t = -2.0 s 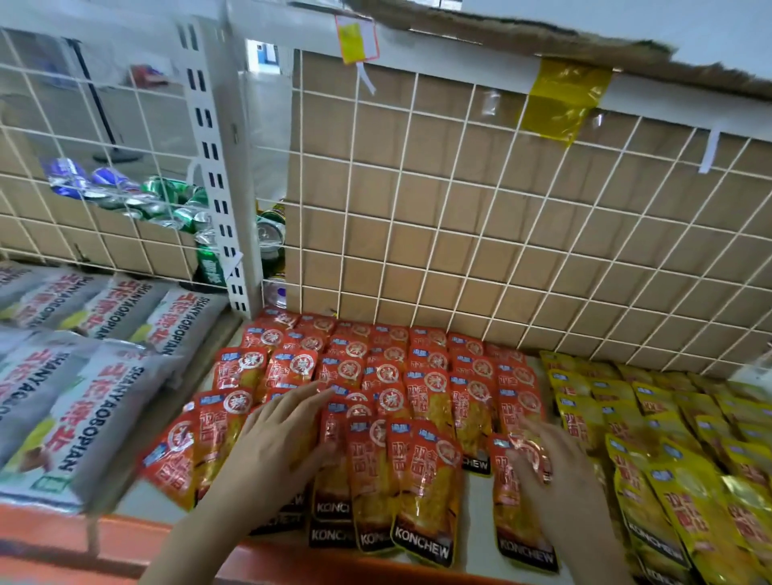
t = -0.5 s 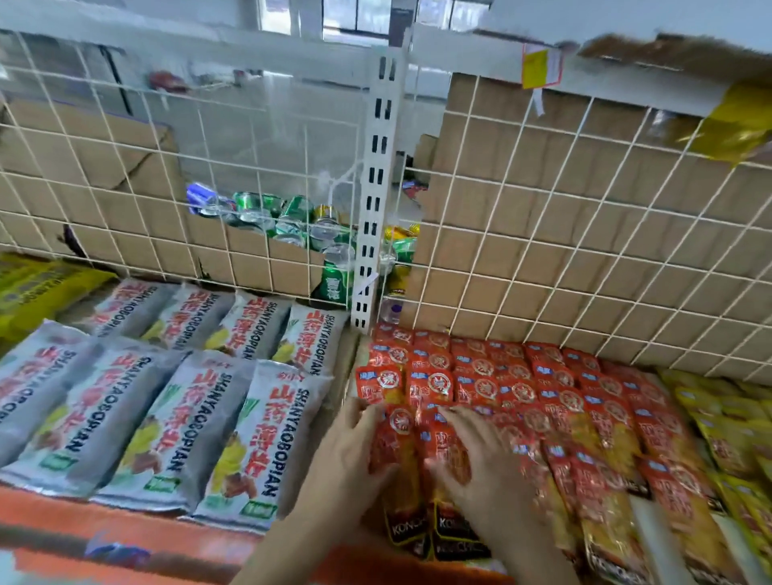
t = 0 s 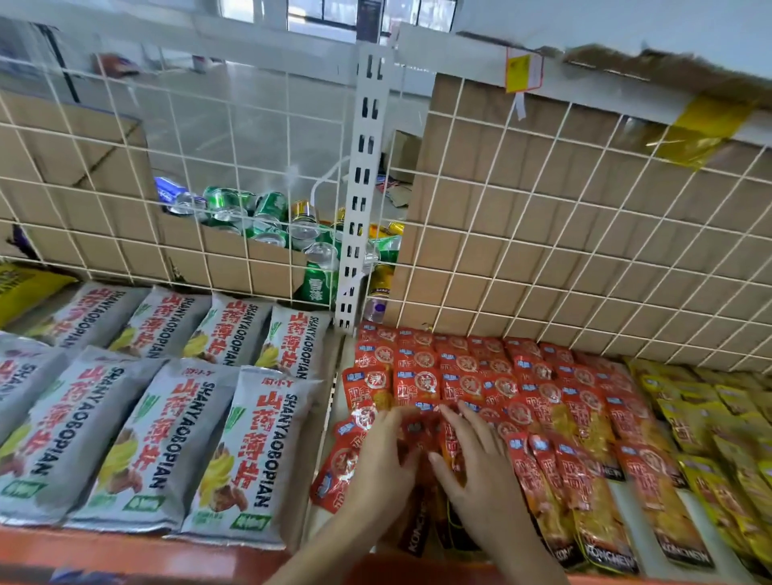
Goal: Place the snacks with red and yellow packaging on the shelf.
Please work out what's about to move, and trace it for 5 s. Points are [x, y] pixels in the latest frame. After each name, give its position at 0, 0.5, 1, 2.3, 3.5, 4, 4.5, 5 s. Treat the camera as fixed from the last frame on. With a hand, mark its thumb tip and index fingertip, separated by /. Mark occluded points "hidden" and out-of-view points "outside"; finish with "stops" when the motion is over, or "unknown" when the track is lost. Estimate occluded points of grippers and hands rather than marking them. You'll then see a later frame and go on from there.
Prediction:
red and yellow KONCHEW snack packet: [362, 489] [367, 489] [400, 500] [396, 485] [391, 483] [400, 467] [395, 472] [389, 470]
left hand: [414, 441]/[426, 405] [420, 427]/[422, 384] [407, 439]/[385, 381] [413, 437]/[404, 383] [413, 426]/[403, 378] [423, 451]/[380, 374] [428, 475]/[378, 388] [412, 467]/[371, 426]
right hand: [432, 454]/[439, 393] [431, 442]/[440, 386] [405, 378]/[395, 356] [386, 341]/[387, 333] [385, 334]/[388, 336] [373, 365]/[375, 356] [373, 394]/[373, 390] [380, 384]/[380, 383]

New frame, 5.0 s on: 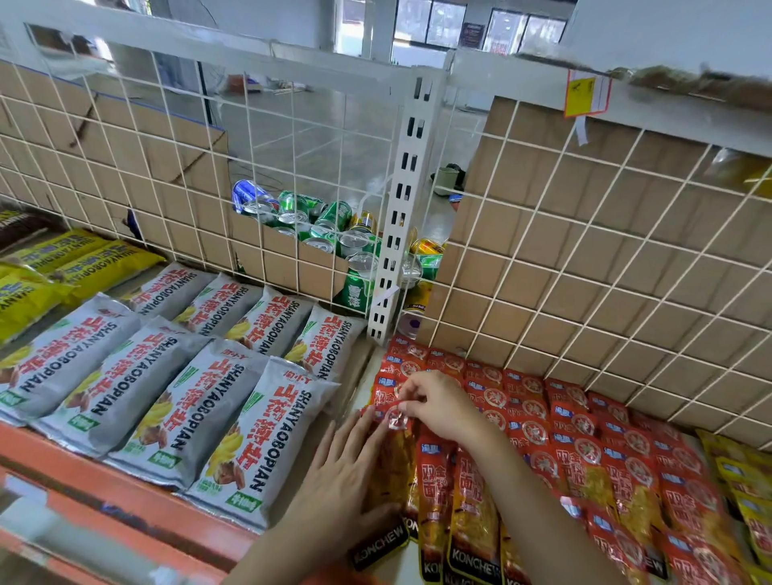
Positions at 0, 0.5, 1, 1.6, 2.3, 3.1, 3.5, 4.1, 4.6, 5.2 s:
red and yellow KONCHEW snack packet: [384, 489] [376, 493] [380, 504] [380, 499] stops
left hand: [408, 491]/[381, 440] [399, 520]/[399, 426] [408, 549]/[404, 444] [395, 509]/[375, 422] [391, 439]/[369, 388] [411, 459]/[414, 406] [404, 469]/[412, 410] [407, 463]/[406, 409] [383, 535]/[405, 494] [395, 500]/[408, 454]
right hand: [396, 400]/[396, 399] [410, 397]/[408, 399] [414, 400]/[411, 403] [400, 408]/[400, 405] [403, 404]/[405, 406] [397, 382]/[402, 373] [400, 372]/[403, 376] [397, 376]/[401, 378] [376, 416]/[387, 401] [401, 390]/[405, 387]

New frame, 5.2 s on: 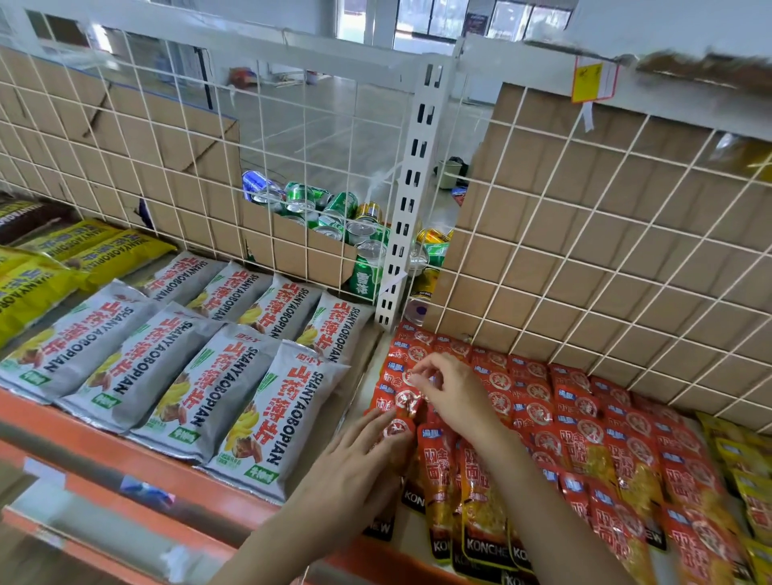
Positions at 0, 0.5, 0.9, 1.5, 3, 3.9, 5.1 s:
red and yellow KONCHEW snack packet: [439, 489] [439, 489] [441, 490] [464, 498] [462, 503] stops
left hand: [405, 474]/[417, 432] [427, 398]/[417, 351] [428, 398]/[417, 353] [425, 399]/[421, 357] [432, 463]/[436, 421] [445, 485]/[443, 435] [446, 484]/[451, 437]
right hand: [409, 372]/[413, 369] [438, 392]/[447, 366] [417, 444]/[439, 389] [447, 439]/[445, 393] [452, 378]/[456, 367] [450, 374]/[451, 373] [460, 445]/[474, 409]

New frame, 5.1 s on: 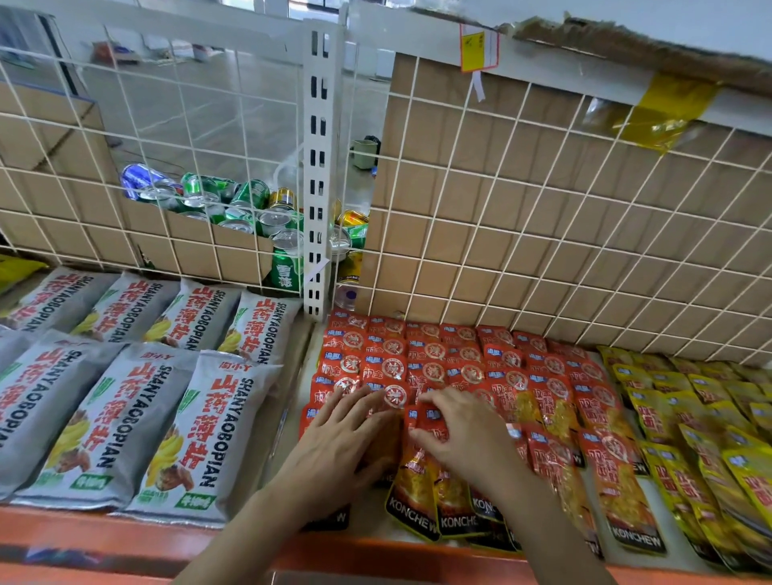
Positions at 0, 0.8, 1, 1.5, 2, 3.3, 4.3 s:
red and yellow KONCHEW snack packet: [417, 473] [403, 463] [372, 461] [385, 471] [391, 471] [385, 471] [383, 472]
left hand: [395, 460]/[395, 414] [384, 444]/[396, 423] [351, 450]/[360, 423] [374, 469]/[371, 449] [394, 483]/[377, 408] [386, 451]/[374, 417] [369, 407]/[329, 357]
right hand: [403, 420]/[412, 382] [426, 405]/[421, 380] [396, 426]/[403, 384] [401, 429]/[396, 390] [404, 399]/[402, 363] [389, 369]/[394, 375] [390, 390]/[401, 387]

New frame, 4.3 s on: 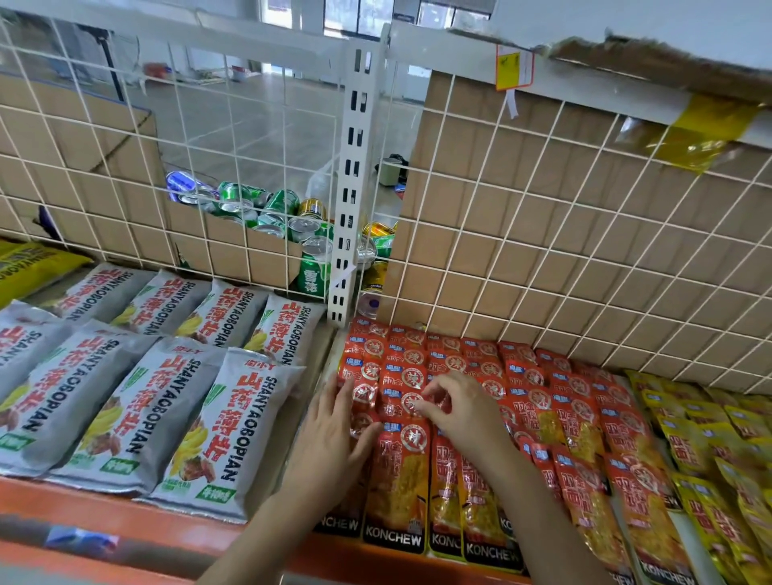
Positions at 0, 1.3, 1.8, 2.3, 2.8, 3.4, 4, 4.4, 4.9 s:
left hand: [389, 413]/[351, 362] [403, 477]/[395, 428] [393, 412]/[366, 360] [383, 395]/[364, 354] [358, 343]/[361, 338] [358, 341]/[363, 340] [446, 415]/[450, 396] [459, 440]/[458, 403] [466, 498]/[455, 470]
right hand: [410, 399]/[421, 397] [404, 408]/[418, 419] [410, 396]/[421, 395] [407, 390]/[418, 386] [406, 368]/[414, 347] [405, 366]/[413, 346] [465, 428]/[474, 396] [469, 443]/[474, 402] [484, 449]/[479, 409]

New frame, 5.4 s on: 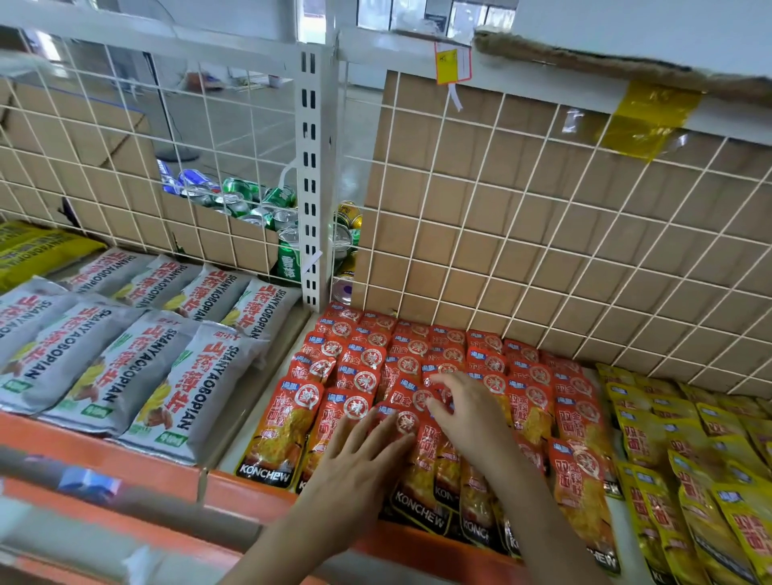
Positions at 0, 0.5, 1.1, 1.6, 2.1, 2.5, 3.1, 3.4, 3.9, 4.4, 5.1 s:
left hand: [383, 487]/[402, 444] [354, 471]/[377, 422] [390, 454]/[398, 443] [393, 459]/[397, 445] [394, 446]/[399, 444] [424, 444]/[428, 395] [423, 441]/[425, 393] [424, 446]/[426, 394] [413, 439]/[410, 428] [428, 441]/[427, 432] [441, 478]/[428, 429]
right hand: [426, 389]/[427, 365] [409, 387]/[416, 372] [406, 376]/[401, 370] [402, 375]/[395, 368] [415, 357]/[408, 350] [402, 353]/[401, 344] [412, 349]/[408, 357] [411, 351]/[408, 358] [436, 346]/[436, 340] [428, 438]/[458, 391] [449, 450]/[473, 389]

